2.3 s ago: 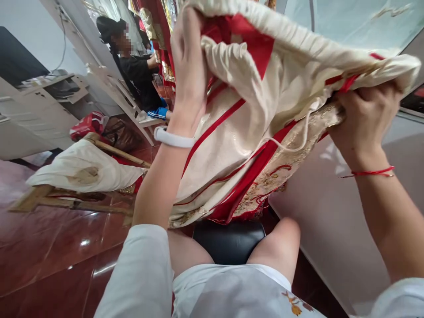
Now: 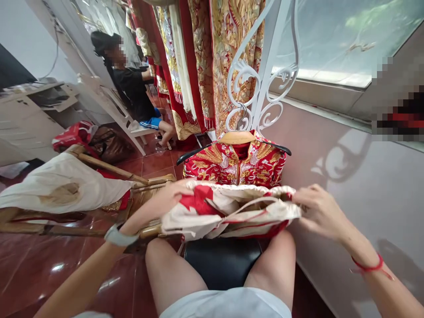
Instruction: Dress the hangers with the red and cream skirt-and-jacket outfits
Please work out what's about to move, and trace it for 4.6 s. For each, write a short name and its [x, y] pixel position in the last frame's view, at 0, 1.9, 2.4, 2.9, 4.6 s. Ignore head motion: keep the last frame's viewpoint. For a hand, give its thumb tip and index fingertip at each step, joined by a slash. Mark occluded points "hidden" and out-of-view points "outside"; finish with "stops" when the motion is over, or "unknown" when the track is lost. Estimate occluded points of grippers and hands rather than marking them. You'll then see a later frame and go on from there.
cream skirt with red trim: [232, 212] [231, 208] [228, 198] hidden [242, 190]
wooden hanger with black arms: [237, 138] [250, 134] [252, 130] [248, 135] [244, 136]
left hand: [186, 201]/[199, 202] [200, 180]/[207, 172] [202, 153]/[209, 148] unknown
right hand: [299, 209]/[302, 213] [299, 125]/[282, 125] [305, 127]/[289, 127] [297, 127]/[281, 129] [310, 168]/[309, 167]

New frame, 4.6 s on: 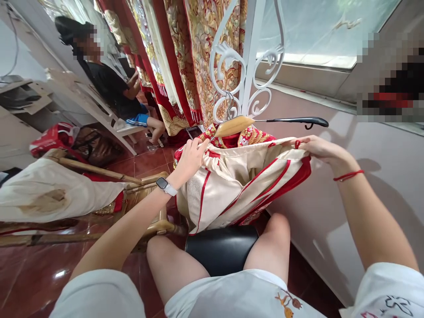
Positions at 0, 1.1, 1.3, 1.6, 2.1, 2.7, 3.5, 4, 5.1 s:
cream skirt with red trim: [235, 181] [246, 181] [245, 182] [242, 180] [238, 181] stops
left hand: [200, 153]/[208, 141] [261, 125]/[278, 119] [261, 127]/[277, 123] [265, 131]/[275, 124] [260, 132]/[272, 124] [259, 129]/[268, 124] [258, 131]/[269, 126] [259, 128]/[269, 125] [249, 135]/[259, 133]
right hand: [300, 155]/[299, 154] [295, 139]/[289, 136] [305, 135]/[291, 127] [307, 122]/[288, 115] [297, 113]/[288, 108] [292, 111]/[285, 102] [293, 130]/[297, 132] [292, 118]/[291, 121] [266, 125]/[279, 133]

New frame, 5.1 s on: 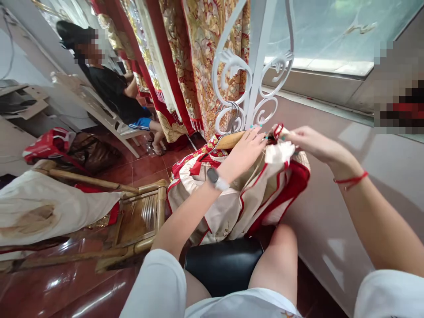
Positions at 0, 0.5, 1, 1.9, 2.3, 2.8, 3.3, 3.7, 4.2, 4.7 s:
cream skirt with red trim: [242, 196] [233, 196] [235, 192] stops
left hand: [256, 148]/[266, 145] [181, 166]/[176, 160] unknown
right hand: [274, 137]/[289, 146] [280, 149]/[272, 136] [285, 151]/[267, 140] [245, 209]/[248, 208] [246, 215]/[253, 213] [256, 214]/[261, 210] [285, 209]/[287, 209] [230, 220]/[231, 222] [229, 225]/[238, 232] [234, 199]/[238, 205]

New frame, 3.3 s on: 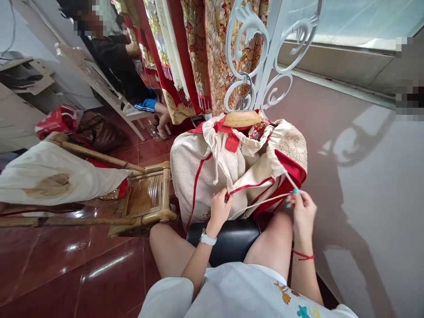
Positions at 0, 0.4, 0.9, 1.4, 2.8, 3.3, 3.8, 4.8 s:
left hand: [229, 196]/[232, 198] [229, 200]/[234, 201] [228, 205]/[234, 206] [224, 204]/[229, 205] [194, 138]/[198, 137] [188, 142]/[196, 141] unknown
right hand: [286, 191]/[287, 192] [231, 197]/[232, 200] [230, 201]/[238, 209] [238, 176]/[241, 183] [293, 131]/[290, 135] unknown

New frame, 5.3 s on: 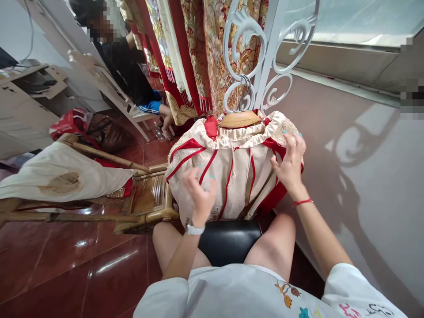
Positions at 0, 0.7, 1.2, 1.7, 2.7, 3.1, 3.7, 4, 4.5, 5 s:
cream skirt with red trim: [235, 170] [232, 173] [231, 181] [232, 179] [234, 178] [234, 178] [237, 178] [235, 180] [234, 176] [235, 176]
left hand: [201, 174]/[187, 162] [258, 199]/[260, 198] [267, 250]/[264, 270] [255, 251]/[254, 272] [188, 146]/[193, 148] [195, 142]/[193, 148] unknown
right hand: [276, 156]/[284, 133] [248, 179]/[243, 194] [226, 153]/[235, 161] [222, 150]/[226, 154] [228, 143]/[243, 145] [234, 148]/[252, 151] [239, 155]/[254, 159] [243, 157]/[259, 159] [222, 155]/[229, 161] [224, 154]/[233, 161]

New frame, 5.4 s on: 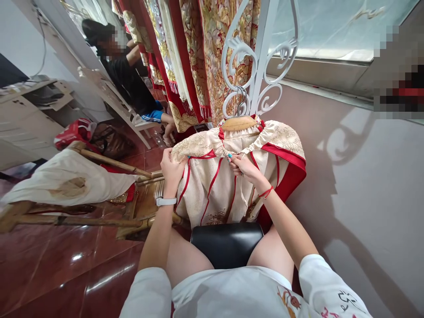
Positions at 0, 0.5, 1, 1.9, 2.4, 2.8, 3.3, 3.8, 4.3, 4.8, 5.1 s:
left hand: [187, 155]/[177, 150] [187, 168]/[170, 160] [170, 178]/[176, 171] [242, 203]/[238, 225] [233, 200]/[227, 219] [257, 200]/[244, 214] [228, 187]/[236, 203] [218, 179]/[226, 187] [247, 144]/[253, 149] [162, 163]/[157, 148] [132, 191]/[119, 190]
right hand: [223, 155]/[233, 162] [229, 154]/[239, 161] [231, 153]/[239, 161] [222, 143]/[227, 147] [250, 165]/[249, 160] [235, 163]/[225, 163] [238, 169]/[231, 167] [243, 171]/[237, 173] [246, 161]/[238, 163] [260, 169]/[254, 166] [275, 160]/[267, 158]

